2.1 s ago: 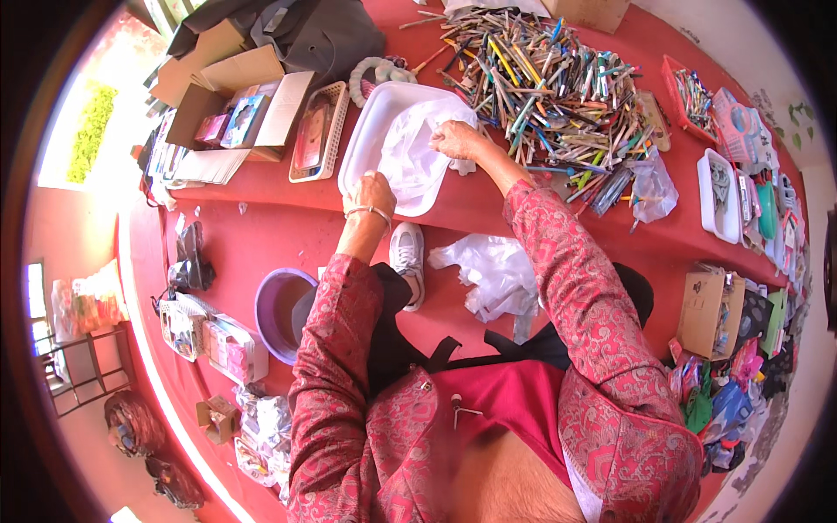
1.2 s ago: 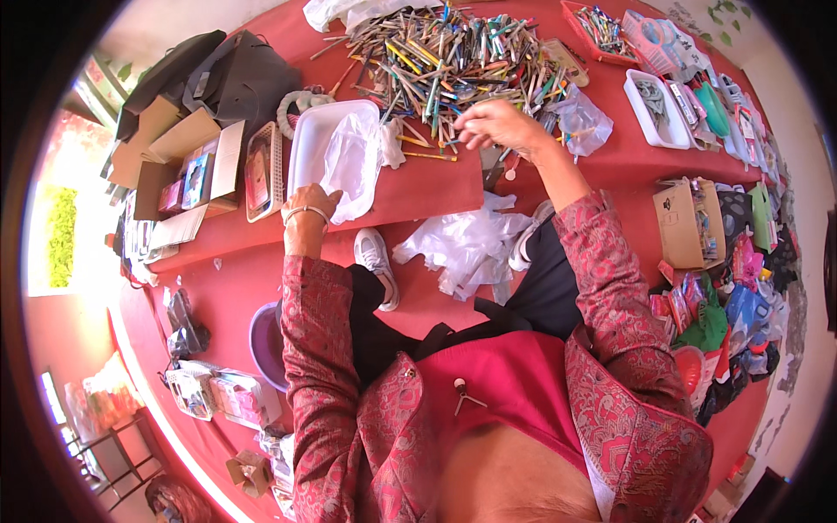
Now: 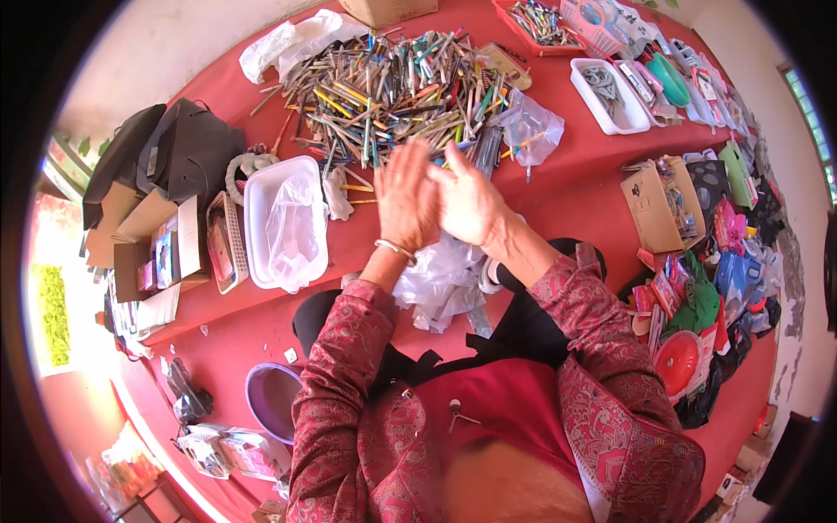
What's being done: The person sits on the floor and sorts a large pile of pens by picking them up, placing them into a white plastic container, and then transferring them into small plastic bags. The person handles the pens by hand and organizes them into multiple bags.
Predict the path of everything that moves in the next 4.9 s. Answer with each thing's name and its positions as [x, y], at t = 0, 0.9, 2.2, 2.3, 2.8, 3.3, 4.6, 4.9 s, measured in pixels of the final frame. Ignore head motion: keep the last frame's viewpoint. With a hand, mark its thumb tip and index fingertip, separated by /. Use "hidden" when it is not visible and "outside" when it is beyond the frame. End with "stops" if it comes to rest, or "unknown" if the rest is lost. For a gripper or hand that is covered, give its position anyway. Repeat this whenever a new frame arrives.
blue pen with round topper: hidden hidden hidden hidden [427, 127] [440, 69] [324, 196] [333, 198]
white pen: hidden hidden hidden hidden hidden hidden [434, 136] [448, 115]
left hand: [441, 180]/[422, 144] [388, 232]/[382, 227] [435, 271]/[434, 268] [434, 272]/[433, 269] [423, 228]/[424, 219] [373, 166]/[388, 162] [320, 170]/[328, 161] [329, 170]/[338, 164]
right hand: [457, 142]/[405, 157] [518, 108]/[507, 116] [404, 182]/[402, 174] [407, 183]/[407, 177] [418, 115]/[423, 123] [471, 55]/[450, 65] [450, 139]/[447, 135] [459, 123]/[458, 120]

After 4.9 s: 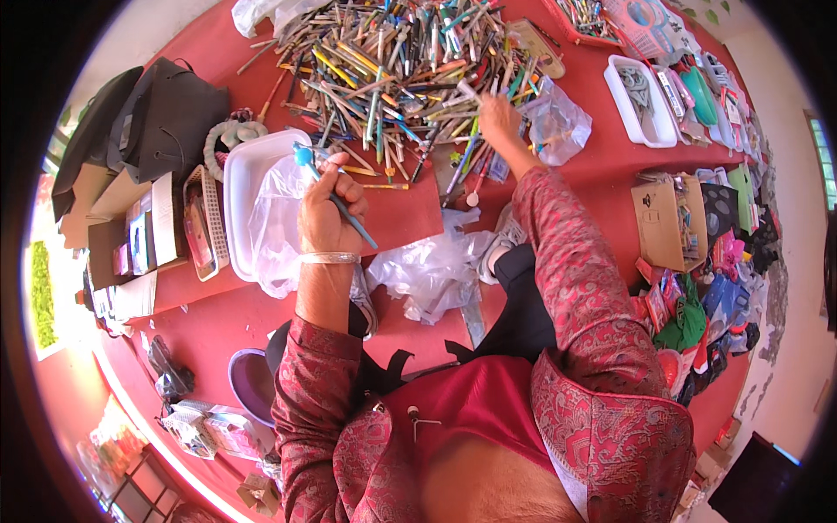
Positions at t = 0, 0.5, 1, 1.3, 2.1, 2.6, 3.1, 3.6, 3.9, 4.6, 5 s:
blue pen with round topper: [336, 200] [341, 198] [327, 198] [335, 199] [389, 175] [338, 200] [338, 204] [345, 202] [354, 201] [352, 187] [353, 192]
white pen: [473, 95] [444, 184] [432, 156] [433, 132] [403, 149] [338, 179] [339, 179] [347, 180] [355, 183] [335, 159] [341, 167]
pale yellow pen: hidden hidden hidden hidden hidden [493, 108] [493, 108] [493, 107] [487, 93] [292, 241] [293, 227]
grey pen: hidden hidden hidden hidden hidden hidden hidden hidden [509, 97] [402, 191] [432, 120]
left hand: [332, 164]/[345, 156] [337, 159]/[349, 152] [323, 161]/[335, 154] [329, 162]/[344, 154] [420, 171]/[426, 165] [347, 159]/[362, 141] [349, 167]/[361, 156] [361, 167]/[369, 161] [366, 166]/[377, 158] [360, 152]/[373, 140] [363, 150]/[370, 162]
right hand: [485, 108]/[485, 103] [456, 169]/[452, 166] [429, 160]/[424, 156] [436, 126]/[438, 124] [387, 149]/[414, 163] [499, 112]/[501, 110] [454, 123]/[452, 113] [480, 109]/[485, 110] [492, 62]/[476, 83] [415, 187]/[385, 190] [430, 90]/[409, 128]

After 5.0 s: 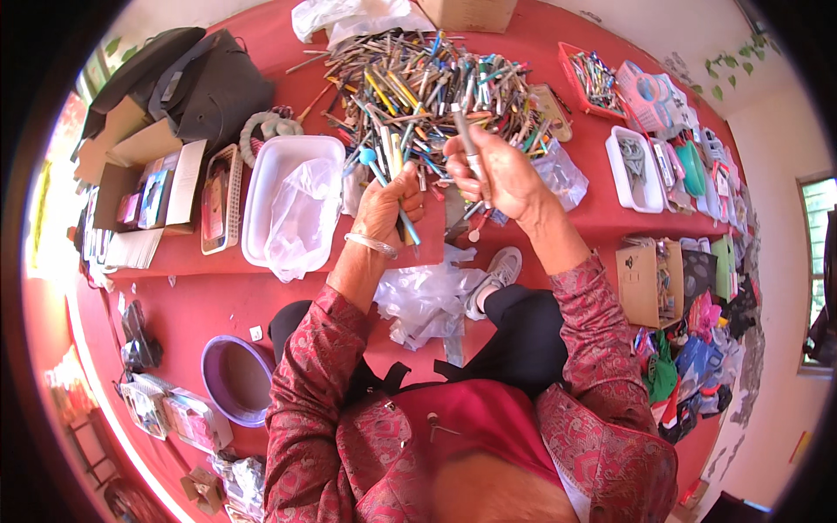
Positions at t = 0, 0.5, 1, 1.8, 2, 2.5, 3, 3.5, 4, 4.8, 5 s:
blue pen with round topper: [390, 196] [396, 198] [353, 192] [345, 183] [342, 178] [357, 197] [370, 202] [397, 205] [385, 202] [393, 211] [392, 212]
white pen: [386, 173] [371, 174] [356, 176] [345, 165] [346, 173] [350, 189] [361, 194] hidden hidden hidden hidden
pale yellow pen: [395, 177] [452, 217] [397, 182] [396, 165] [394, 157] [397, 183] [409, 186] [415, 197] [359, 226] [405, 224] [399, 228]
grey pen: [471, 150] [419, 169] [369, 166] [356, 158] [359, 159] [364, 185] [378, 192] [406, 186] [393, 177] [408, 195] [404, 193]
dark slim pen: hidden hidden [446, 149] [342, 171] [364, 184] hidden hidden hidden hidden hidden hidden
white and pink pen: hidden hidden hidden hidden hidden hidden [499, 158] [462, 167] [417, 188] [420, 204] [420, 212]
white pen with dark tip: hidden hidden hidden hidden hidden hidden [504, 163] [462, 148] [428, 165] [427, 180] [428, 192]
left hand: [407, 163]/[410, 175] [422, 193]/[425, 202] [373, 160]/[383, 168] [366, 152]/[367, 161] [373, 156]/[373, 170] [369, 168]/[372, 179] [380, 173]/[382, 185] [417, 177]/[422, 175] [403, 173]/[417, 171] [410, 186]/[422, 183] [407, 184]/[424, 186]
right hand: [474, 128]/[452, 153] [433, 201]/[451, 188] [446, 137]/[442, 148] [402, 167]/[381, 198] [375, 204]/[371, 219] [485, 171]/[489, 162] [500, 174]/[506, 169] [454, 163]/[460, 170] [431, 164]/[427, 186] [415, 178]/[436, 195] [415, 178]/[429, 204]

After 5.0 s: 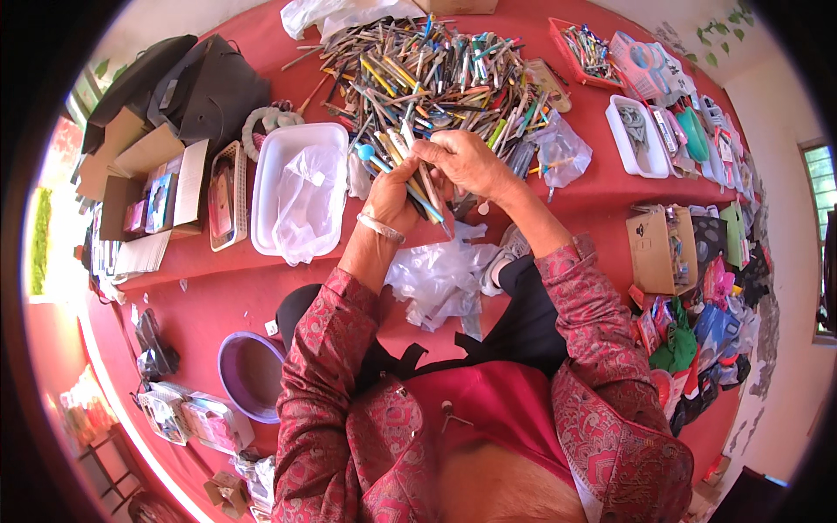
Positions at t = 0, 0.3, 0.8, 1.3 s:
grey pen: [409, 165] [404, 166] [428, 177] hidden
white and pink pen: [426, 180] [422, 181] [441, 196] [430, 187]
white pen with dark tip: [433, 160] [419, 169] [447, 173] [427, 157]
left hand: [412, 155]/[428, 156] [404, 151]/[422, 152] [433, 169]/[449, 171] [438, 181]/[442, 167]
right hand: [418, 146]/[435, 171] [419, 157]/[421, 155] [432, 139]/[438, 149] [432, 137]/[431, 142]

